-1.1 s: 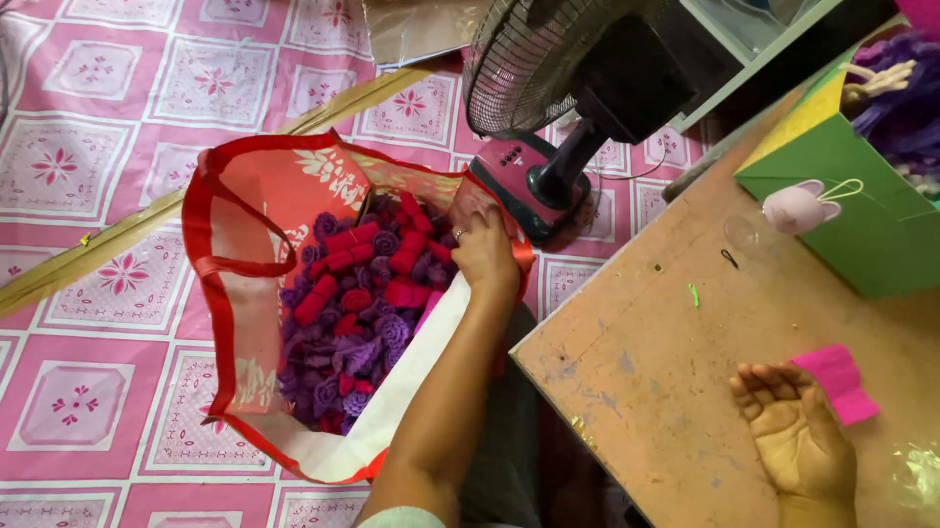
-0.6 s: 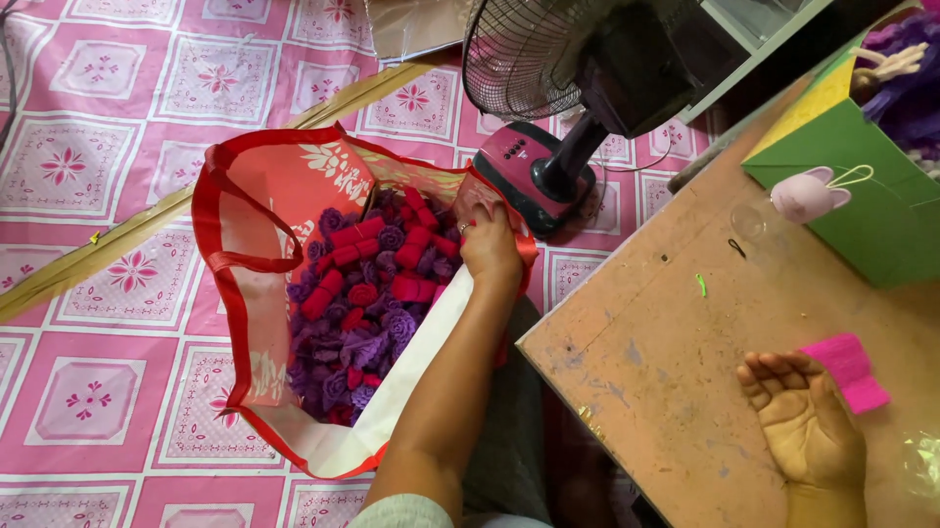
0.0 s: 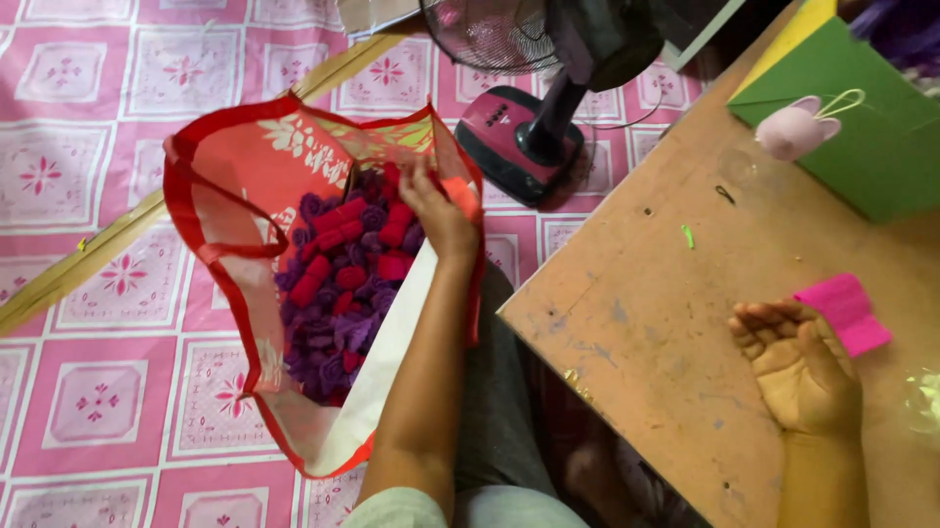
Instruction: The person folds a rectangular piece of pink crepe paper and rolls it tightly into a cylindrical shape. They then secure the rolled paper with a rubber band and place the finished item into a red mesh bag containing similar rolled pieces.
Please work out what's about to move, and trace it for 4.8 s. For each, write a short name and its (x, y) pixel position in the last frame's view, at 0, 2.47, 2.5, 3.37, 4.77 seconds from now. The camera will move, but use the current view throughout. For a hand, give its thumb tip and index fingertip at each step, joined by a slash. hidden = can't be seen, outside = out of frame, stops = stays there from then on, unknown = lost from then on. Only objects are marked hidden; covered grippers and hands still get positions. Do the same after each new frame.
small rectangular piece of pink crepe paper: (844, 312) (844, 312) (844, 312) (917, 316) outside
left hand: (434, 184)/(422, 157) outside outside (882, 311)/(888, 280) (933, 317)/outside
right hand: (804, 326)/(776, 309) (926, 350)/(896, 342) outside/(922, 351) outside outside

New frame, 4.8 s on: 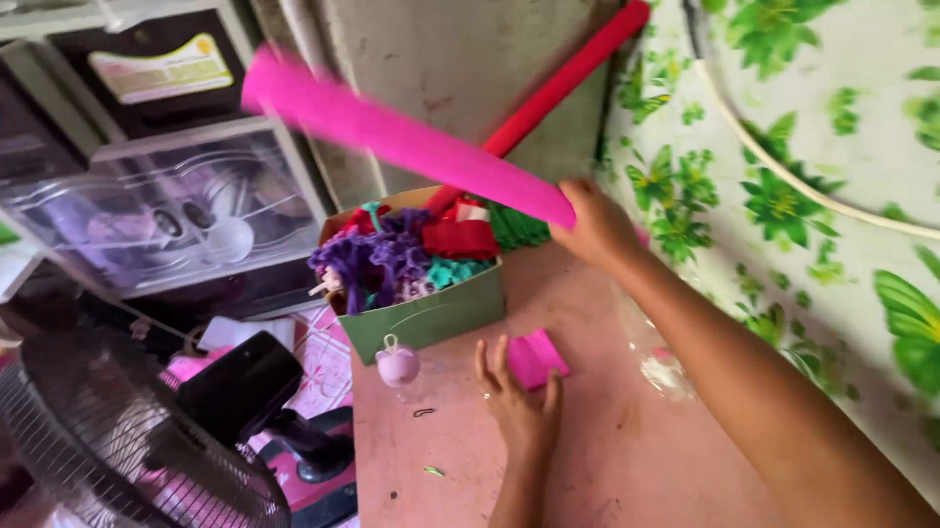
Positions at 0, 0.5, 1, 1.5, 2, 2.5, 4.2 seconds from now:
long roll of pink crepe paper: (419, 147) (603, 388) (612, 384) (688, 470) (589, 370) (620, 429) (681, 375)
left hand: (551, 372)/(503, 340) (584, 398)/(598, 398) (585, 388)/(587, 375) (630, 402)/(629, 393) (606, 432)/(576, 389) (561, 442)/(549, 400) (461, 444)/(446, 418)
right hand: (555, 228)/(558, 201) (641, 457)/(578, 454) (633, 491)/(638, 429) outside/(787, 525) (683, 496)/(699, 392) (686, 437)/(658, 397) outside/(935, 279)

